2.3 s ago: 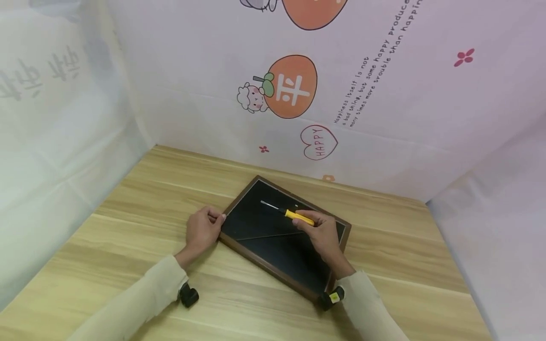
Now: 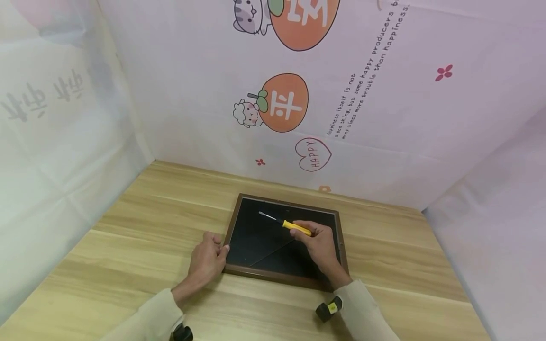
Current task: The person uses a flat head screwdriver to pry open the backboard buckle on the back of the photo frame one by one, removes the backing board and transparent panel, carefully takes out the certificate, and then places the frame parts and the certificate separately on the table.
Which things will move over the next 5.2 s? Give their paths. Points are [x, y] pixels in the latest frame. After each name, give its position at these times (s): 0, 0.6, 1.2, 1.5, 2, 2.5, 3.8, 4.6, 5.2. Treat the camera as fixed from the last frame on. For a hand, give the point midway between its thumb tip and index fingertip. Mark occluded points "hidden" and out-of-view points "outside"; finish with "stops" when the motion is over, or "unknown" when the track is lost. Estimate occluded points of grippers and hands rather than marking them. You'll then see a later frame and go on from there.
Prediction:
yellow-handled flat head screwdriver: [287, 224] [281, 223] [272, 229] [269, 231] [266, 228] [263, 225] [261, 221] [252, 215] [260, 223]
left hand: [229, 245] [231, 243] [237, 214] [241, 210] stops
right hand: [297, 227] [291, 227] [283, 231] [279, 232] [277, 229] [272, 226] [270, 220] [255, 214] [269, 223]

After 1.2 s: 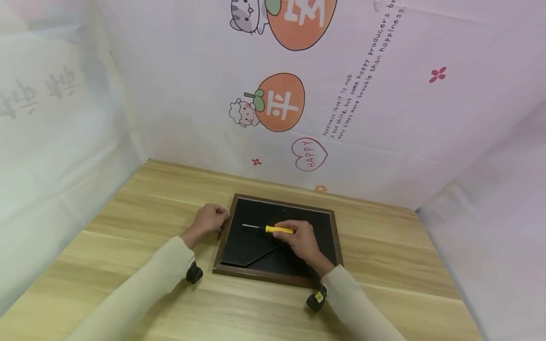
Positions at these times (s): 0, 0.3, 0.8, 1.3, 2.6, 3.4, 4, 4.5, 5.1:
yellow-handled flat head screwdriver: [269, 229] [265, 230] [263, 228] [259, 225] [257, 221] [249, 215] [257, 223] stops
right hand: [279, 230] [276, 231] [273, 229] [268, 226] [266, 220] [252, 214] [266, 223] stops

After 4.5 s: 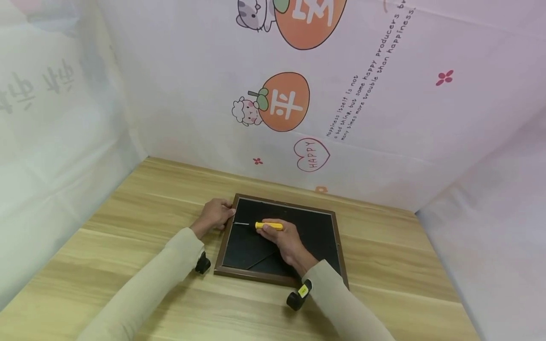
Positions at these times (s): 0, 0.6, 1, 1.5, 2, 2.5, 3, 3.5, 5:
yellow-handled flat head screwdriver: [259, 224] [259, 225] [256, 222] [252, 217] [249, 214] [257, 222] [254, 217] [246, 212] [252, 216]
right hand: [268, 224] [265, 226] [263, 222] [254, 215] [251, 213] [264, 220] [259, 214] [247, 210] [258, 213]

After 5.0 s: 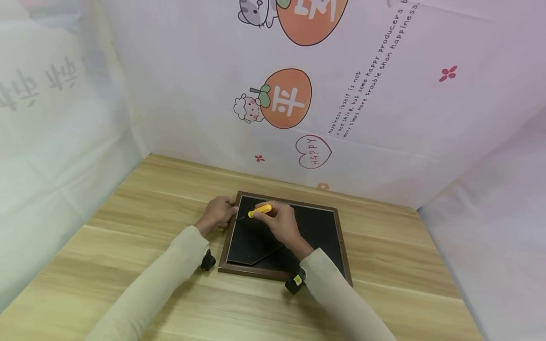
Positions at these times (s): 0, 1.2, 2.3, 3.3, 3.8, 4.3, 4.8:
yellow-handled flat head screwdriver: [254, 213] [275, 219] [286, 229] stops
left hand: [241, 206] [239, 208] [256, 195] [262, 197] [257, 199] [253, 199] [248, 202]
right hand: [260, 211] [285, 218] [297, 231] stops

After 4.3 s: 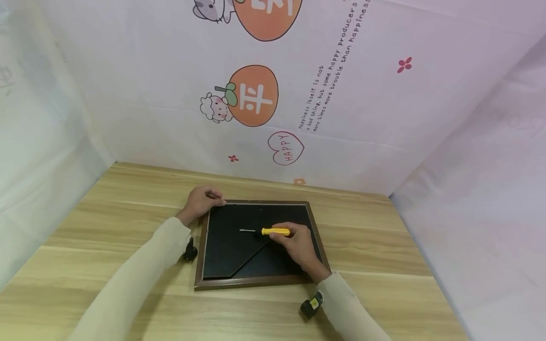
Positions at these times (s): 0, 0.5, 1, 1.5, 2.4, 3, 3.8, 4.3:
left hand: [229, 200] [223, 203] [219, 207] [215, 215] [207, 227] [205, 235] [204, 244] [205, 252]

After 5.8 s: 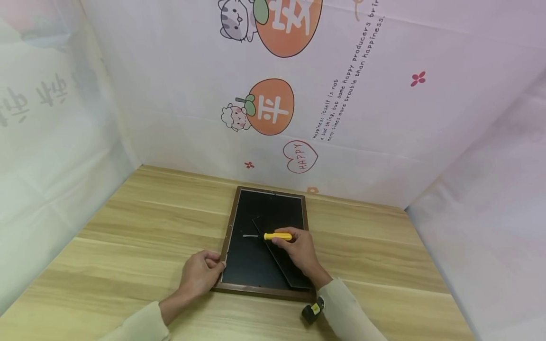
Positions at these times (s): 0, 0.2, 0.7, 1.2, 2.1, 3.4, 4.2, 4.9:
yellow-handled flat head screwdriver: [268, 236] [268, 237] [268, 237] [266, 241] [264, 247] [262, 251] stops
left hand: [228, 262] [229, 263] [231, 265] [231, 247] [239, 221] stops
right hand: [279, 236] [279, 237] [279, 237] [278, 241] [276, 247] [274, 251] [273, 253] [273, 255]

